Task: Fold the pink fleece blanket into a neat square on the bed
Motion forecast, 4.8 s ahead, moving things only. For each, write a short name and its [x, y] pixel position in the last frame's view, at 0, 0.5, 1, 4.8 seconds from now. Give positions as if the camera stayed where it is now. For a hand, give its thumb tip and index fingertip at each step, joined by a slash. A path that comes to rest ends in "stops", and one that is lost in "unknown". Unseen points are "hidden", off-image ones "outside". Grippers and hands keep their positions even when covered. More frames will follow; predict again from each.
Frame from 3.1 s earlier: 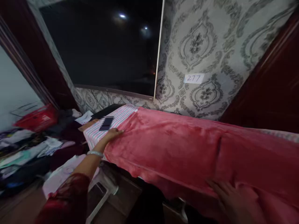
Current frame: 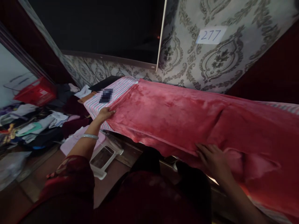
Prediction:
right hand: [199, 150]/[195, 144] [201, 155]/[194, 147] [205, 156]/[197, 146] unknown

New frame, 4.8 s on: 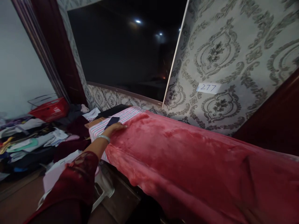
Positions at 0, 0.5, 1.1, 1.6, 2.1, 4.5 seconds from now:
pink fleece blanket: [210, 171] [211, 163] [196, 160] [200, 153] [209, 153] [210, 151]
left hand: [128, 128]/[123, 128] [139, 116]/[138, 114] [146, 116]/[146, 115] [211, 193]/[218, 184] [206, 182]/[216, 179] [205, 182]/[213, 180]

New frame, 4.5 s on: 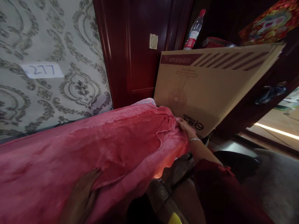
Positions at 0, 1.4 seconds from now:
right hand: [176, 119]/[175, 117] [167, 124]/[170, 128]

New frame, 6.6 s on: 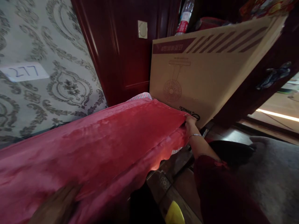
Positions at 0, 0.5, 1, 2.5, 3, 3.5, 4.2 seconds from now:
pink fleece blanket: [82, 156] [86, 154] [112, 152] [130, 146] [138, 144] [138, 142] [128, 145]
right hand: [186, 111]/[186, 112] [184, 116]/[186, 118] [186, 118]/[187, 119] [187, 116]/[186, 117] [187, 115]/[187, 117] [184, 115]/[188, 111] [183, 117]/[181, 114]

